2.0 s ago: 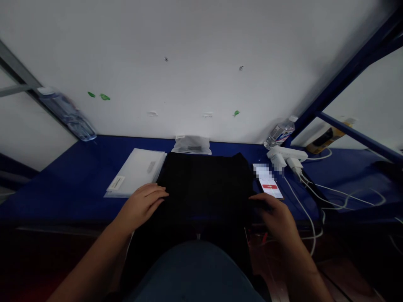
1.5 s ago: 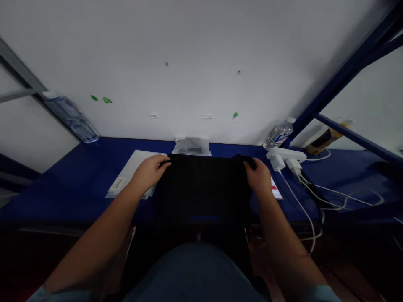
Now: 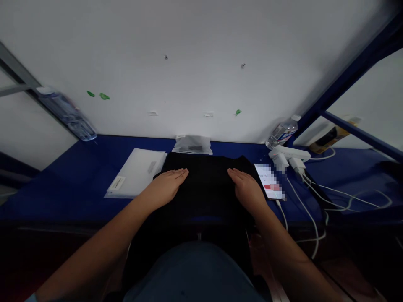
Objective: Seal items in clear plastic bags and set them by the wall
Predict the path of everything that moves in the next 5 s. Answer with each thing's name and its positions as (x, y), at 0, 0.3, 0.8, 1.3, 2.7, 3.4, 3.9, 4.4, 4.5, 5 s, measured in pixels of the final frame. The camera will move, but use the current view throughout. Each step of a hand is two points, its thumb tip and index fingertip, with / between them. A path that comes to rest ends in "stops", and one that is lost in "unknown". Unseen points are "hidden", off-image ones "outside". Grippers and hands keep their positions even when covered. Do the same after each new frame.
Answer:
black fabric item with small white logo: (208, 169) (208, 169) (211, 170) (209, 171) (195, 171) (199, 170) (196, 169) (196, 169) (197, 169) (207, 170)
left hand: (175, 183)/(190, 172) (184, 194)/(191, 176) (187, 191)/(191, 175) (182, 184)/(186, 171) (186, 187)/(189, 174) (185, 187)/(189, 173) (186, 187)/(189, 173) (186, 187)/(190, 173) (186, 187)/(190, 172) (183, 184)/(185, 170)
right hand: (238, 183)/(225, 172) (242, 187)/(229, 175) (250, 184)/(258, 171) (246, 178)/(248, 167) (205, 183)/(203, 168) (228, 172)/(229, 165) (220, 175)/(225, 165) (220, 173)/(225, 163) (222, 174)/(227, 164) (241, 175)/(247, 167)

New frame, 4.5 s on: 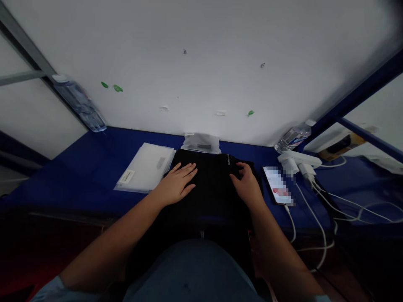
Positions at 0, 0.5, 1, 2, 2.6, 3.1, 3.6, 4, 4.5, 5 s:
black fabric item with small white logo: (206, 168) (216, 170) (214, 167) (200, 166) (199, 166) (199, 167) (197, 167) (195, 167) (195, 167) (199, 167)
clear plastic bag with white label: (146, 167) (146, 167) (146, 167) (146, 167) (146, 167) (146, 167) (146, 167) (145, 165) (147, 163) (174, 165)
left hand: (195, 185)/(199, 171) (192, 182)/(194, 168) (181, 175)/(186, 168) (191, 179)/(197, 162) (190, 183)/(197, 169) (190, 182)/(194, 169) (172, 173)/(169, 161) (162, 170)/(159, 171) (157, 167)/(153, 170) (174, 170)/(173, 174)
right hand: (232, 174)/(237, 165) (251, 177)/(257, 169) (244, 168)/(251, 154) (201, 180)/(204, 160) (201, 182)/(204, 166) (200, 182)/(204, 167) (193, 191)/(195, 171) (200, 189)/(195, 173) (197, 186)/(197, 173) (212, 177)/(207, 164)

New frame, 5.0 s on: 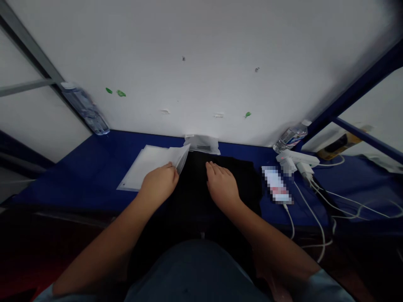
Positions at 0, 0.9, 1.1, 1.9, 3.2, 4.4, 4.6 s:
black fabric item with small white logo: (198, 167) (216, 166) (208, 167) stops
clear plastic bag with white label: (174, 164) (184, 168) (184, 167) (182, 168) (183, 166) (181, 166) (180, 168)
left hand: (174, 170)/(173, 174) (193, 178)/(195, 168) (194, 176)/(196, 168) (193, 173)/(194, 167) (201, 167)/(204, 159) (198, 164)/(200, 155) (197, 163)/(201, 157)
right hand: (211, 177)/(206, 164) (224, 176)/(223, 164) (214, 179)/(212, 161) (199, 179)/(198, 175) (212, 161)/(213, 159) (211, 179)/(208, 165) (213, 180)/(206, 166)

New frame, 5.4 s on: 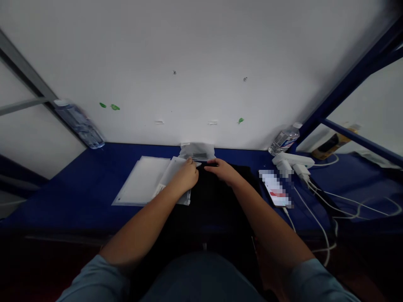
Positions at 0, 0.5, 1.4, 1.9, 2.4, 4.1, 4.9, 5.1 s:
clear plastic bag with white label: (177, 178) (177, 177) (180, 177) (179, 173) (184, 166) (183, 170) (180, 169) (179, 168)
left hand: (194, 170)/(196, 164) (195, 168)/(200, 159) (196, 178)/(195, 164) (194, 171)/(193, 159) (193, 189)/(196, 169) (203, 160)/(203, 159) unknown
right hand: (204, 168)/(205, 166) (206, 173)/(200, 167) (209, 168)/(214, 163) (201, 176)/(196, 170) (208, 169)/(203, 162) (202, 175)/(197, 165) (205, 171)/(199, 168) (206, 174)/(200, 169)

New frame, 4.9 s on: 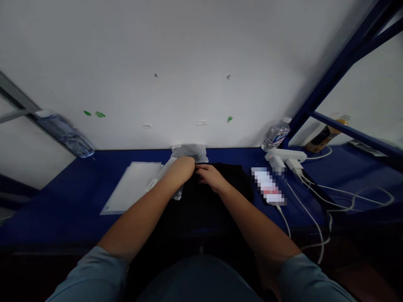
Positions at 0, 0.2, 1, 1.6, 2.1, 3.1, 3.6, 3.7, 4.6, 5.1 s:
black fabric item with small white logo: (195, 172) (195, 172) (191, 172) (191, 169) (189, 168) (193, 172) (190, 173) (187, 174) (185, 169) (184, 171)
right hand: (196, 173)/(189, 170) (196, 177)/(190, 172) (194, 179)/(190, 175) (186, 179)/(185, 174) (184, 182)/(186, 178) (197, 176)/(189, 167) (196, 175)/(193, 167) (195, 176)/(196, 170) (191, 183)/(182, 182) (194, 172)/(185, 165)

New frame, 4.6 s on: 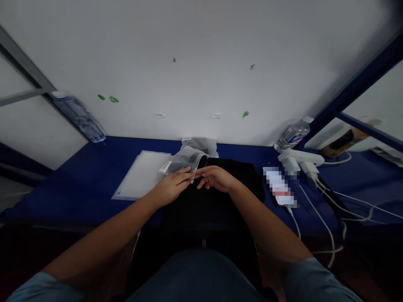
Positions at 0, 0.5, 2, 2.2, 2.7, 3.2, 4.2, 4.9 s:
black fabric item with small white logo: (196, 162) (196, 164) (192, 172) (192, 172) (189, 170) (190, 171) (185, 165) (188, 164)
clear plastic bag with white label: (184, 163) (188, 161) (191, 171) (190, 171) (187, 170) (188, 171) (182, 170) (186, 173)
left hand: (187, 183)/(197, 182) (179, 171)/(182, 172) (174, 157)/(175, 159) (174, 156)/(174, 160) (171, 154)/(170, 157) (178, 155)/(178, 159) (171, 156)/(173, 154) (180, 166)/(180, 170)
right hand: (201, 176)/(193, 175) (205, 165)/(197, 157) (173, 159)/(177, 160) (173, 156)/(176, 158) (182, 158)/(183, 162) (177, 158)/(180, 160) (187, 167)/(186, 160) (195, 172)/(196, 167)

